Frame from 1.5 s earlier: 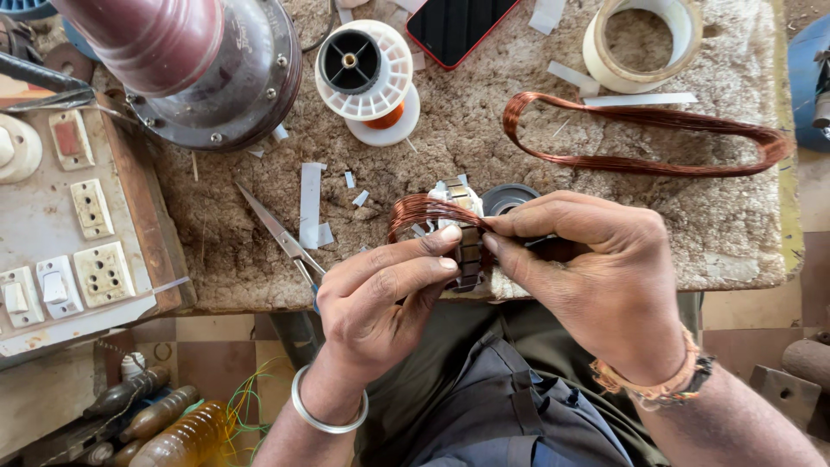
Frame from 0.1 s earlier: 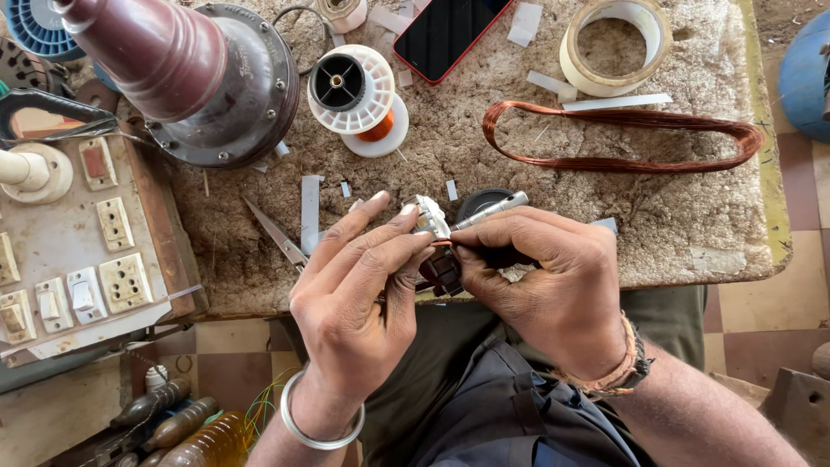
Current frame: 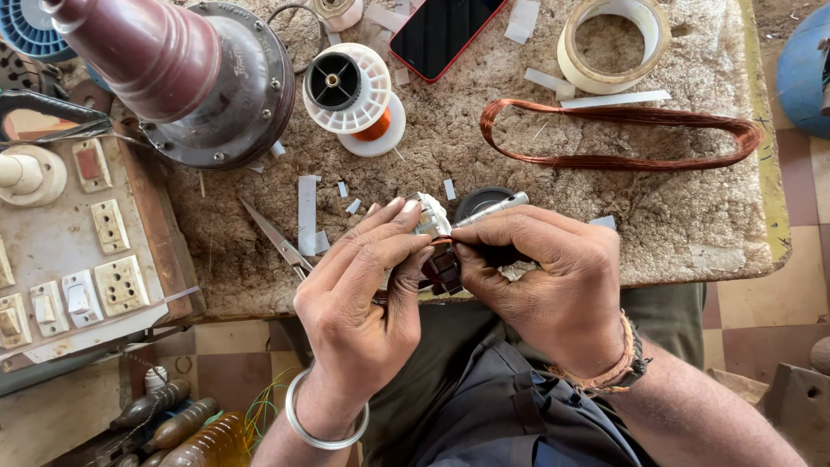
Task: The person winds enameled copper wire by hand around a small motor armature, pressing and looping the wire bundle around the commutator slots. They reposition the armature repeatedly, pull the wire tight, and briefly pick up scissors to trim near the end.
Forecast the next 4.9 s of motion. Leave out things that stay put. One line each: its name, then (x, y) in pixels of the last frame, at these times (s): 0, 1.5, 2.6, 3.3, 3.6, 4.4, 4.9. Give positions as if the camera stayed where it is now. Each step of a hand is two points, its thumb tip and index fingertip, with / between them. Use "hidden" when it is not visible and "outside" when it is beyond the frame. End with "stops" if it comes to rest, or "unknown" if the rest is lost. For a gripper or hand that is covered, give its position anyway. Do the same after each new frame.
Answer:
small motor armature: (437, 244) (422, 233) (443, 234) (436, 240) (435, 239) (440, 237) (427, 242)
copper wire coil: (441, 240) (424, 243) (441, 248) (432, 253) (382, 267) (382, 269) (372, 276)
left hand: (418, 247)/(420, 234) (414, 242)/(398, 239) (429, 250)/(424, 238) (415, 253)/(408, 250) (418, 247)/(406, 249) (419, 244)/(413, 251) (403, 258)/(396, 262)
right hand: (466, 255)/(463, 227) (445, 254)/(452, 234) (460, 258)/(466, 240) (455, 268)/(459, 249) (454, 267)/(465, 248) (463, 259)/(472, 243) (452, 277)/(445, 257)

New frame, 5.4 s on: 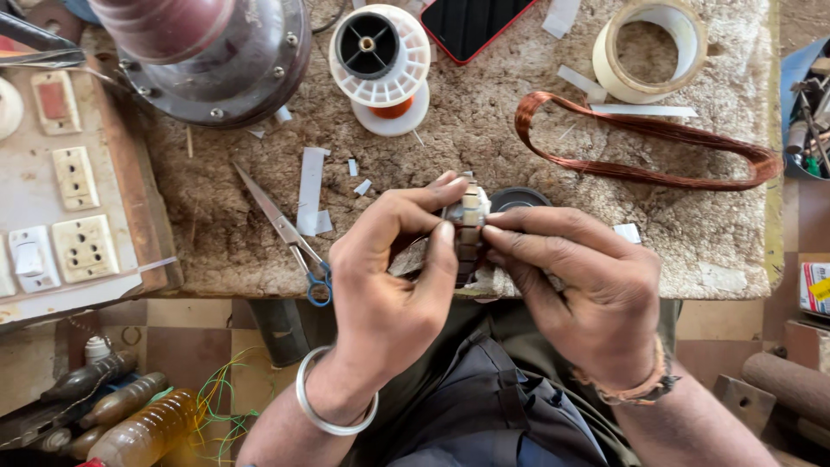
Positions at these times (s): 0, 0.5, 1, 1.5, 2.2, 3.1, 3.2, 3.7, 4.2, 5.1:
small motor armature: (469, 228) (461, 233) (446, 239) (424, 249) (416, 267) (450, 290) (448, 289) (443, 304) (482, 296) (448, 290)
copper wire coil: (407, 263) (395, 255) (383, 246) (384, 269) (379, 271) (391, 265) (390, 268) (388, 285) (408, 312) (388, 321)
left hand: (444, 226)/(441, 233) (447, 229)/(441, 235) (432, 237)/(432, 240) (316, 328)/(274, 295) (371, 339)/(380, 291) (433, 255)/(436, 225) (432, 265)/(437, 234) (432, 302)/(430, 290) (458, 298)/(460, 276) (441, 302)/(435, 269)
right hand: (505, 249)/(494, 230) (528, 300)/(485, 260) (504, 301)/(471, 262) (505, 313)/(443, 269) (506, 330)/(438, 286) (520, 381)/(465, 340) (518, 383)/(464, 341) (533, 397)/(467, 365) (571, 389)/(512, 370) (536, 401)/(455, 363)

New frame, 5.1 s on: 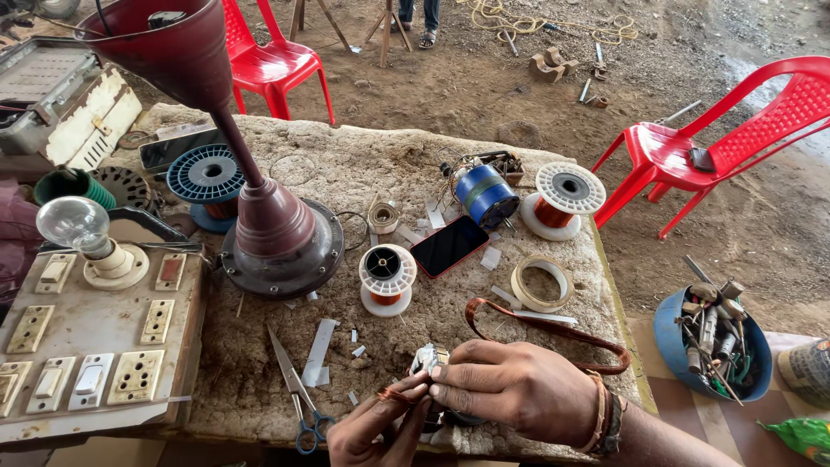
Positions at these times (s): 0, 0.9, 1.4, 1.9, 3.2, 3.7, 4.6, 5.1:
copper wire coil: (396, 396) (410, 393) (416, 390) (420, 384) (431, 379) (431, 375) (441, 365) (435, 373)
left hand: (421, 406)/(420, 379) (414, 407)/(424, 392) (416, 425)/(419, 410) (421, 434)/(425, 408) (417, 418)/(417, 399) (423, 416)/(419, 392) (429, 411)/(432, 377) (423, 414)/(426, 386)
right hand: (471, 413)/(435, 389) (469, 410)/(437, 384) (420, 420)/(419, 378) (421, 402)/(415, 363) (444, 386)/(452, 363) (447, 386)/(452, 360) (450, 372)/(450, 352) (450, 370)/(459, 349)

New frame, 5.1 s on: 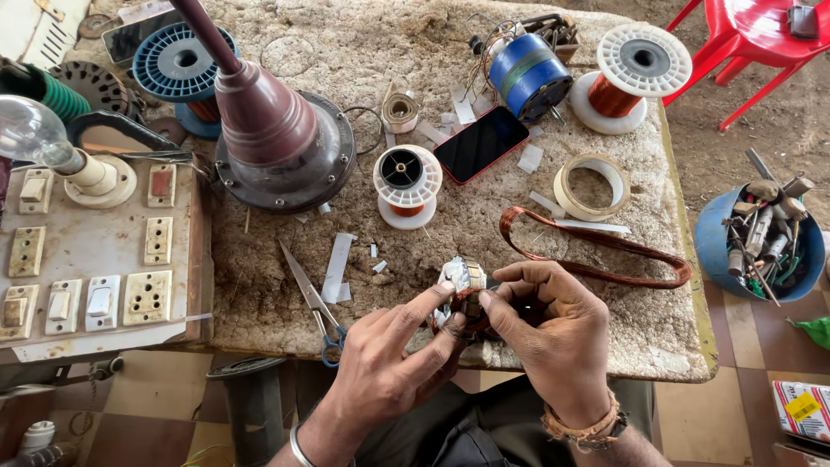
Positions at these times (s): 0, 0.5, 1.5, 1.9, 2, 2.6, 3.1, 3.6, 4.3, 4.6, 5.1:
small motor armature: (462, 293) (465, 290) (452, 285) (453, 283) (455, 282) (458, 275) (446, 272) (450, 272) (459, 276) (461, 275) (461, 269)
copper wire coil: (468, 305) (480, 301) (458, 292) (461, 281) (459, 276) (464, 277) (461, 272) (460, 277) (465, 280) (468, 280) (472, 275)
left hand: (454, 350)/(458, 322) (448, 334)/(456, 316) (437, 321)/(441, 305) (436, 314)/(440, 294) (438, 313)/(441, 289) (419, 302)/(432, 285) (417, 303)/(428, 285) (423, 306)/(432, 286) (429, 300)/(437, 280) stops
right hand: (486, 301)/(498, 276) (491, 307)/(497, 290) (466, 324)/(470, 303) (465, 318)/(469, 296) (460, 319)/(468, 294) (468, 322)/(478, 303) (466, 320)/(468, 295) (463, 308)/(458, 290) (479, 313)/(468, 298) (475, 314)/(469, 299) (472, 314)/(470, 304)

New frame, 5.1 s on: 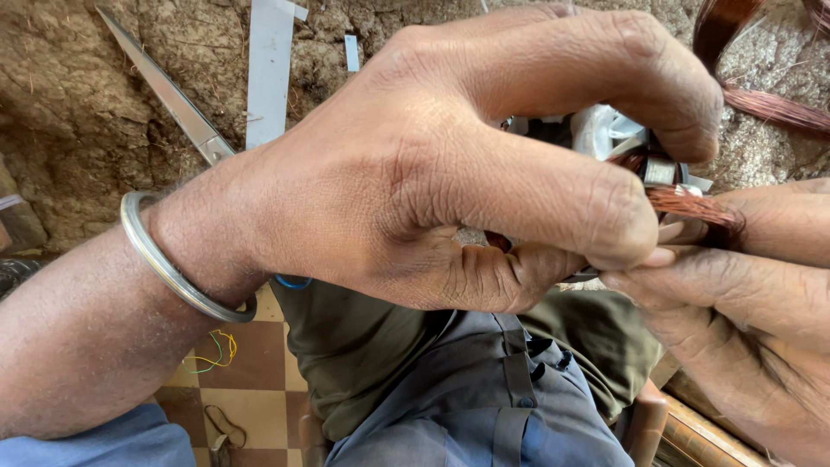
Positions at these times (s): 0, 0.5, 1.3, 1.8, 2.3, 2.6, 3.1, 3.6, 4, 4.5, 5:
small motor armature: (638, 171) (645, 175) (647, 181) (642, 183) (657, 160) (659, 165) (653, 176) (647, 177) (649, 171) (650, 180) (655, 197)
copper wire coil: (681, 204) (678, 203) (680, 196) (662, 206) (689, 181) (685, 195) (669, 200) (677, 201) (705, 195) (682, 207) (680, 220)
left hand: (550, 272)/(606, 232) (557, 284)/(608, 238) (564, 292)/(613, 249) (565, 290)/(606, 244) (592, 308)/(639, 243) (581, 272)/(627, 243) (561, 253)/(627, 238) (555, 257)/(630, 243) (546, 264)/(634, 246) (537, 265)/(633, 245) (544, 295)/(626, 254)
right hand: (613, 277)/(614, 252) (617, 276)/(618, 250) (622, 280)/(624, 242) (617, 278)/(627, 245) (632, 260)/(639, 240) (635, 265)/(643, 246) (622, 281)/(641, 255) (640, 273)/(657, 253) (650, 262)/(648, 233) (644, 261)/(643, 230) (650, 276)/(649, 232)

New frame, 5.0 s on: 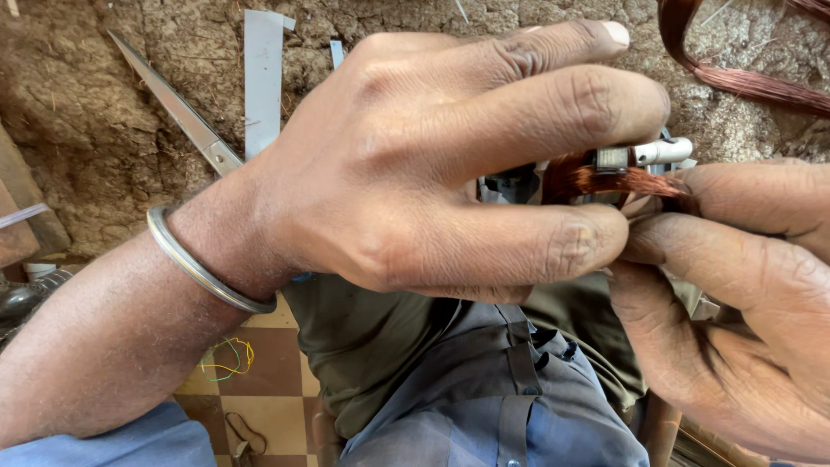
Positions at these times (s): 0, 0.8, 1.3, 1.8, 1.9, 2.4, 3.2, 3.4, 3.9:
small motor armature: (599, 162) (596, 148) (607, 140) (611, 124) (612, 123) (612, 122) (618, 116) (612, 125) (615, 122)
copper wire coil: (622, 182) (619, 177) (633, 175) (640, 158) (641, 155) (648, 151) (649, 142) (644, 157) (644, 154)
left hand: (500, 255)/(564, 211) (514, 215)/(570, 178) (518, 199)/(568, 175) (541, 185)/(585, 159) (544, 184)/(588, 157) (559, 179)/(593, 152) (577, 179)/(605, 150) (578, 180)/(610, 150) (563, 180)/(590, 155)
right hand: (611, 242)/(605, 199) (600, 263)/(604, 219) (604, 261)/(615, 206) (618, 236)/(629, 192) (619, 231)/(633, 195) (623, 222)/(630, 190) (640, 206)/(654, 173) (640, 212)/(635, 171) (622, 239)/(649, 189)

